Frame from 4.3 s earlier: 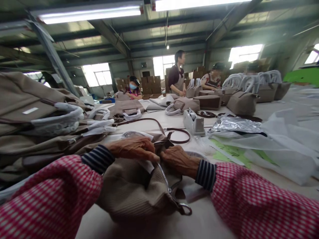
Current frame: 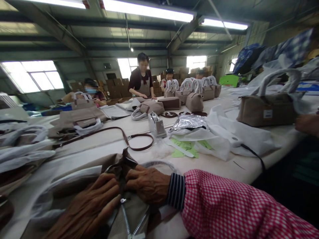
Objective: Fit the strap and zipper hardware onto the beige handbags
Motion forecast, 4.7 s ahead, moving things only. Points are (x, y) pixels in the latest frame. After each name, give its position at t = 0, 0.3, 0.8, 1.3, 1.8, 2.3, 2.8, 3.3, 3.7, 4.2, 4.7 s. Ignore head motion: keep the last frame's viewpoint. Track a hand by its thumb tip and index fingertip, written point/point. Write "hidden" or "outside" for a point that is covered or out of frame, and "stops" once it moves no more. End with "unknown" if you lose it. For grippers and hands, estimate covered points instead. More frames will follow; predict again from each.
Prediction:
beige ribbed handbag with wrapped handles: (114, 206) (104, 219) (103, 224) (99, 230) (98, 237) outside (100, 237) (101, 234) (105, 237) (111, 215) (110, 210)
small green paper tag: hidden hidden hidden (180, 151) (121, 187) hidden hidden hidden hidden hidden hidden
left hand: (100, 220)/(120, 202) (106, 218)/(120, 205) (106, 200)/(117, 207) (108, 200)/(114, 207) (108, 200)/(115, 207) (109, 200)/(107, 216) (111, 200)/(109, 216) (114, 198)/(116, 213) (119, 205)/(109, 226) (117, 163)/(127, 163) (119, 168)/(121, 169)
right hand: (132, 192)/(127, 194) (169, 157)/(166, 161) (181, 155)/(181, 158) (176, 150)/(179, 154) (119, 181)/(118, 184) (118, 181)/(116, 184) (126, 187)/(123, 189) (131, 201)/(131, 199) (124, 173)/(124, 171) (123, 171)/(123, 167) (123, 172)/(124, 169)

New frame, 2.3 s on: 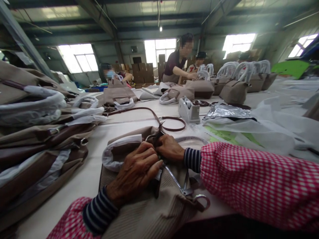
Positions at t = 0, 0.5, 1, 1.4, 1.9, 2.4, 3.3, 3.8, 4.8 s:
beige ribbed handbag with wrapped handles: (149, 186) (153, 184) (153, 183) (155, 186) (153, 173) (151, 169) stops
left hand: (161, 161)/(157, 172) (161, 161)/(159, 172) (165, 160)/(164, 172) (170, 166)/(161, 179) (160, 135)/(166, 138) (158, 140)/(159, 142) (158, 141)/(158, 143) stops
right hand: (157, 151)/(155, 153) (168, 156)/(164, 158) (170, 168)/(170, 167) (162, 145)/(161, 145) (159, 144)/(158, 141) (160, 145)/(160, 142) (200, 129)/(203, 133) (200, 129)/(209, 136) (202, 138)/(205, 136)

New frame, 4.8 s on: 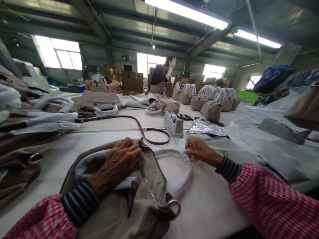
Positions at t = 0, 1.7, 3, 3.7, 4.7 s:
beige ribbed handbag with wrapped handles: (127, 191) (125, 162) (128, 205) (125, 212) (122, 213)
coiled brown leather strap: (185, 117) (184, 111) (162, 155) (158, 168) (143, 151)
left hand: (139, 157)/(138, 160) (133, 157)/(136, 162) (140, 157)/(137, 159) (144, 163)/(143, 161) (142, 162)/(140, 166)
right hand: (185, 153)/(187, 151) (184, 113)/(185, 115) (165, 142)/(171, 144) (157, 165)/(159, 168) (146, 156)/(147, 159)

